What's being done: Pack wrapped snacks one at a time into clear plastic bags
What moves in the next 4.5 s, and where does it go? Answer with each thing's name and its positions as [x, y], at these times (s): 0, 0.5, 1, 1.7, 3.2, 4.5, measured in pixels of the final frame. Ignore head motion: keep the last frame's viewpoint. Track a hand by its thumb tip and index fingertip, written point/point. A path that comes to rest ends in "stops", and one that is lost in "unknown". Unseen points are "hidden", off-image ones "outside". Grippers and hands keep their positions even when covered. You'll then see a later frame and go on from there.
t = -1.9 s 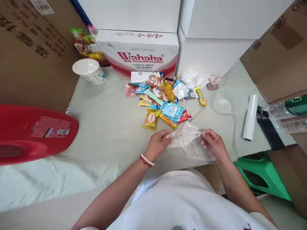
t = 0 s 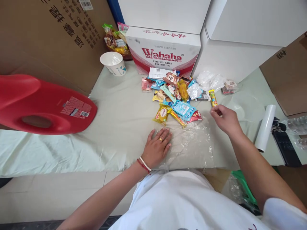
clear plastic bag: [189, 146] [189, 146] [189, 146] [189, 146] [181, 150] [180, 135]
light blue snack packet: [184, 110] [185, 111] [223, 115] [228, 118] [176, 138] [176, 138]
left hand: [169, 144]/[173, 134] [170, 145]/[174, 136] [170, 145]/[174, 136] [173, 140]/[174, 130] [155, 169]/[162, 162] [160, 134]/[154, 122]
right hand: [211, 112]/[210, 113] [182, 111]/[188, 108] [225, 115]/[227, 115] [225, 117]/[225, 115] [201, 169]/[195, 161] [169, 118]/[170, 121]

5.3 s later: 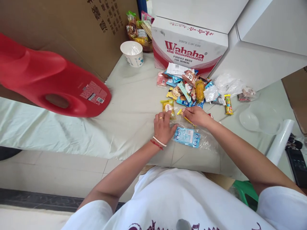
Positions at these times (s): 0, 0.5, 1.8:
left hand: [177, 124]/[171, 111] [162, 129]/[162, 129] [187, 134]/[185, 131]
right hand: [182, 110]/[187, 118] [178, 145]/[171, 137] [194, 137]/[187, 134]

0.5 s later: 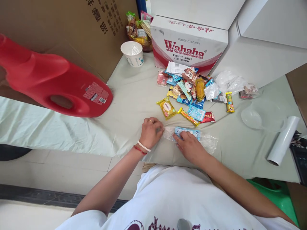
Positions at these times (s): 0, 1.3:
clear plastic bag: [191, 137] [190, 131]
left hand: [163, 128]/[163, 128] [188, 133]/[185, 129]
right hand: [178, 144]/[172, 135] [195, 135]/[188, 132]

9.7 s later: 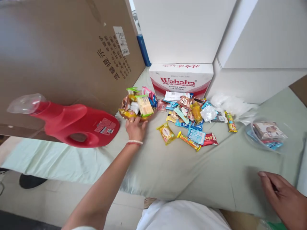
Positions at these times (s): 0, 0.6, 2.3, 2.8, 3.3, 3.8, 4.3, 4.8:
pink translucent plastic bowl: [138, 110] [168, 118] hidden hidden [101, 172] stops
bunch of assorted wrapped snacks: [139, 103] [176, 112] [185, 112] stops
clear plastic bag: hidden hidden [222, 127] [225, 128] [233, 148] [209, 167] [199, 162] [201, 172]
left hand: [147, 120]/[144, 121] [160, 143]/[152, 140] unknown
right hand: [260, 179]/[258, 177] [261, 183]/[257, 183] [257, 178]/[254, 179] [232, 130]/[231, 127] [239, 145]/[240, 146] [223, 170]/[218, 165] [230, 170]/[226, 166] [203, 173]/[199, 171]

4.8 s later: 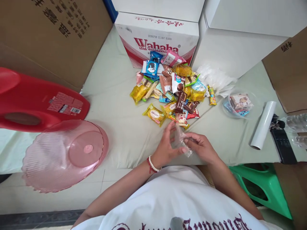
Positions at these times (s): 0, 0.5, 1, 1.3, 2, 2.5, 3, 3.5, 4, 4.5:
clear plastic bag: [182, 140] [181, 145] [171, 144] [172, 138] [179, 132] [186, 132] [183, 141] [176, 140] [182, 140] [179, 139]
left hand: [186, 147]/[174, 123] [162, 139]/[158, 138] [150, 144]/[143, 137] [145, 147]/[143, 145] [179, 136]/[180, 138] [175, 133]/[174, 138] [169, 130]/[169, 135] [164, 127]/[162, 130] [185, 145]/[180, 143] [164, 129]/[159, 133]
right hand: [185, 141]/[181, 140] [199, 139]/[199, 138] [200, 135]/[200, 136] [201, 132]/[202, 135] [209, 131]/[204, 129] [194, 134]/[193, 132] [197, 127]/[195, 129] [189, 137]/[189, 138] [190, 136]/[188, 138] [204, 133]/[203, 135]

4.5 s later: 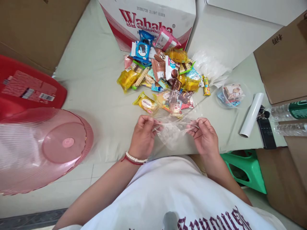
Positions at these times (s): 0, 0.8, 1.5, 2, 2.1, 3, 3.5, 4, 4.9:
clear plastic bag: [174, 130] [178, 135] [170, 140] [170, 140] [170, 140] [169, 141] [169, 132] [170, 130] [172, 130]
yellow snack packet: [189, 84] [189, 84] [194, 85] [168, 131] [167, 132] [174, 134] [174, 134] [174, 134] [169, 133]
left hand: [157, 120]/[152, 124] [160, 139]/[161, 127] [162, 147]/[159, 128] [153, 145]/[153, 126] [149, 146]/[152, 130] [148, 159]/[151, 161] [140, 137]/[141, 134] [161, 149]/[174, 141] [159, 131]/[148, 117]
right hand: [199, 122]/[197, 126] [200, 127]/[199, 129] [198, 91]/[198, 83] [170, 140]/[166, 125] [169, 141]/[165, 127] [187, 161]/[182, 147] [196, 136]/[192, 135] [188, 117]/[185, 114] [172, 141]/[167, 139]

